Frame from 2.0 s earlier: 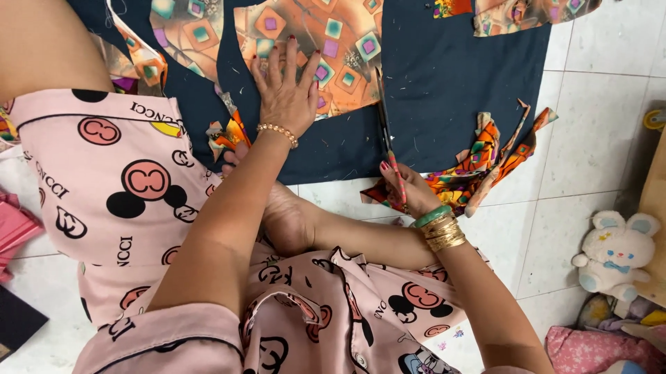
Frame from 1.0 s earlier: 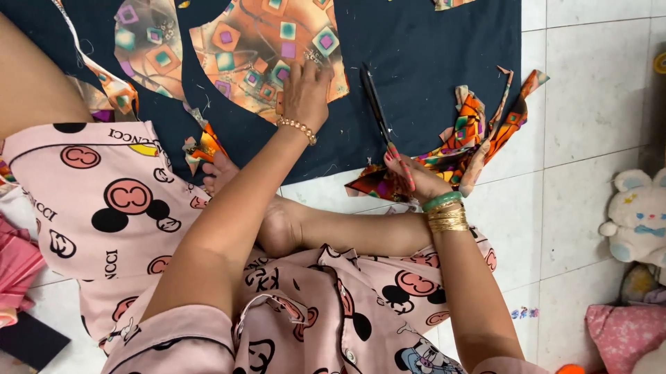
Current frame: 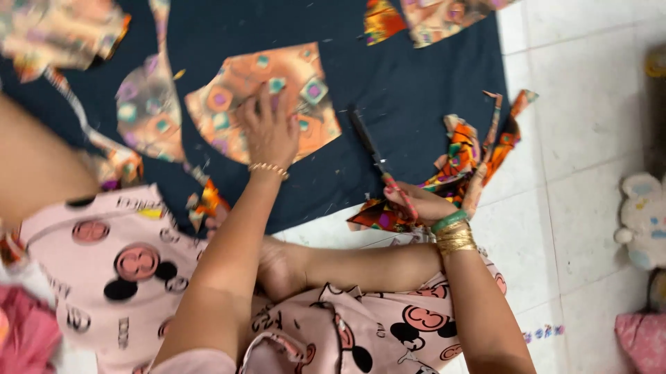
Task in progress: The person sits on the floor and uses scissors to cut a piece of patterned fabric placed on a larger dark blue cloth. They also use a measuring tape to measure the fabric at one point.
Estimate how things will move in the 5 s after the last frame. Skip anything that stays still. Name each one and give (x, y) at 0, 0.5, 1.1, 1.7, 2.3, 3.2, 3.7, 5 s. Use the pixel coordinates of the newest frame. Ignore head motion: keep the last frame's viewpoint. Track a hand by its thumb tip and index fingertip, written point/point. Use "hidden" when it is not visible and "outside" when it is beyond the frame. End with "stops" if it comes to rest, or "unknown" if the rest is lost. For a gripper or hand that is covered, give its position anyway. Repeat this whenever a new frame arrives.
red-handled scissors: (380, 164) (373, 157) (373, 155) (372, 158) (373, 188) (327, 110) (313, 105) (343, 190)
left hand: (292, 116)/(285, 90) (287, 109)/(282, 83) (291, 108)/(284, 83) (287, 115)/(279, 89) (285, 111)/(271, 84) (284, 113)/(272, 86) (284, 109)/(271, 84) (293, 110)/(283, 85)
right hand: (388, 190)/(381, 192) (380, 182)/(377, 191) (378, 178)/(376, 188) (383, 186)/(380, 188) (381, 214)/(386, 217) (333, 133)/(333, 131) (318, 119)/(322, 137) (343, 207)/(343, 227)

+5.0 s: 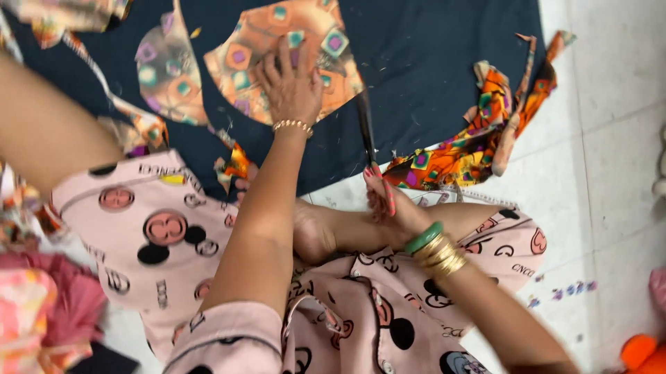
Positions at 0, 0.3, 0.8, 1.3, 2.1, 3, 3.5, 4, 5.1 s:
red-handled scissors: (371, 156) (401, 160) (368, 151) (358, 130) (358, 127) (357, 131) (354, 128) (351, 120) (348, 108)
right hand: (372, 174)/(372, 194) (408, 183)/(401, 180) (366, 179)/(365, 185) (355, 153)/(359, 172) (356, 150)/(356, 165) (352, 157)/(356, 171) (347, 152)/(358, 169) (344, 143)/(355, 161) (342, 129)/(351, 148)

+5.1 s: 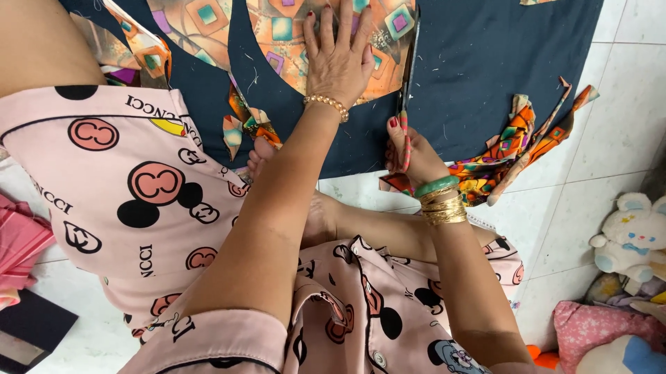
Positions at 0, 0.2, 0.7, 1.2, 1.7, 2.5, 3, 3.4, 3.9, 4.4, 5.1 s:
red-handled scissors: (405, 100) (404, 98) (407, 89) (406, 80) (406, 71) (469, 70) (514, 52) (481, 147) (486, 140) (412, 149) (397, 135)
left hand: (365, 45)/(366, 7) (365, 46)/(366, 7) (366, 45)/(367, 7) (364, 44)/(365, 6) (364, 45)/(364, 6) (364, 42)/(371, 2) (368, 42)/(372, 2) (385, 66)/(398, 44) (392, 87)/(397, 85) (393, 85)/(389, 88) (349, 38)/(359, 19)
right hand: (392, 122)/(390, 143) (389, 121)/(390, 143) (394, 112)/(393, 136) (394, 100)/(394, 128) (393, 89)/(392, 120) (428, 96)/(440, 94) (486, 74)/(493, 79) (468, 169)/(450, 192) (463, 159)/(448, 170) (405, 174)/(400, 189) (389, 164)/(385, 174)

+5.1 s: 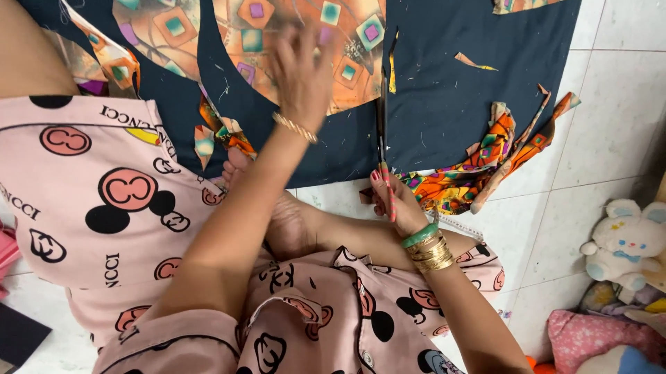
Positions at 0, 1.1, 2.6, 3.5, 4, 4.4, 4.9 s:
red-handled scissors: (382, 149) (387, 139) (386, 124) (383, 107) (383, 90) (383, 91) (384, 73)
left hand: (328, 54)/(337, 35) (313, 45)/(325, 22) (310, 44)/(323, 19) stops
right hand: (375, 178)/(371, 188) (375, 166)/(372, 180) (375, 151)/(376, 174) (374, 133)/(373, 159) (370, 119)/(373, 144) (373, 118)/(371, 146) (371, 101)/(372, 126)

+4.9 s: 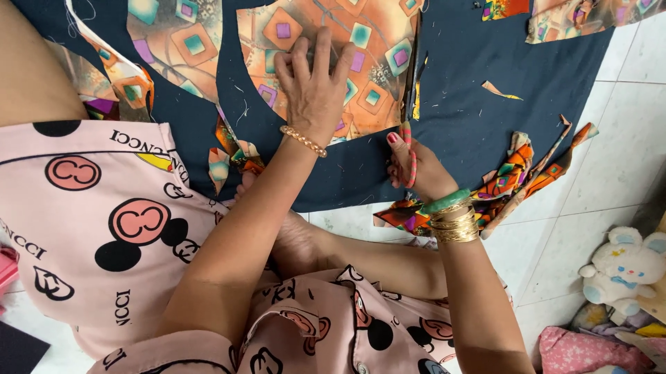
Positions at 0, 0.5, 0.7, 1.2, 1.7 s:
red-handled scissors: (408, 106) (414, 90) (414, 88) (418, 91) (485, 135)
left hand: (330, 66)/(349, 43) (333, 67)/(350, 43) (333, 68)/(351, 43) (333, 62)/(350, 44) (376, 33)/(382, 21)
right hand: (393, 135)/(390, 158) (399, 113)/(390, 139) (398, 112)/(389, 138) (408, 117)/(402, 132) (453, 164)/(472, 173)

